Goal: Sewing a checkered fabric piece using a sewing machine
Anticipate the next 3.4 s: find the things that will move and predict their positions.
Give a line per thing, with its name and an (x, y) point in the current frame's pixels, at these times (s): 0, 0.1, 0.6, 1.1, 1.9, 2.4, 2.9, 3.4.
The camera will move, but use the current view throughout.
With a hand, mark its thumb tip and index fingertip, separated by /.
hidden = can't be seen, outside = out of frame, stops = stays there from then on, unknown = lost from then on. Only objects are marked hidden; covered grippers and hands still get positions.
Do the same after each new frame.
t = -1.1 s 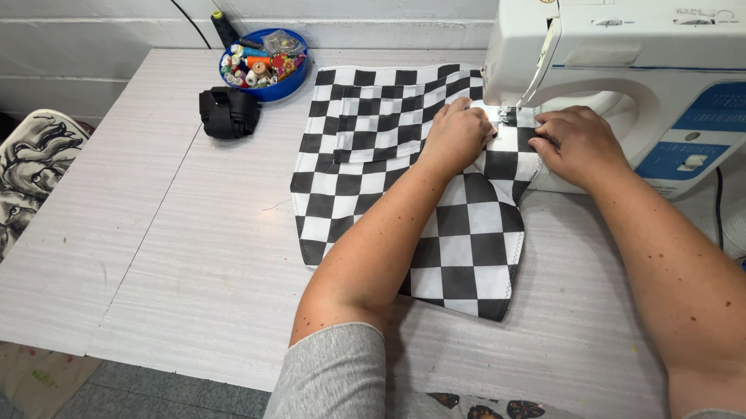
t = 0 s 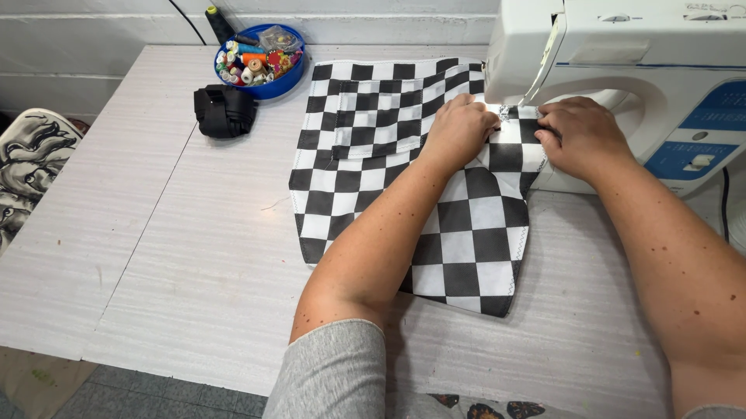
right hand: (537, 133)/(539, 123) (537, 132)/(539, 123) (538, 129)/(539, 120) (629, 145)/(633, 133) (670, 199)/(699, 160) (676, 197)/(692, 165) (683, 197)/(692, 167) (689, 198)/(690, 168)

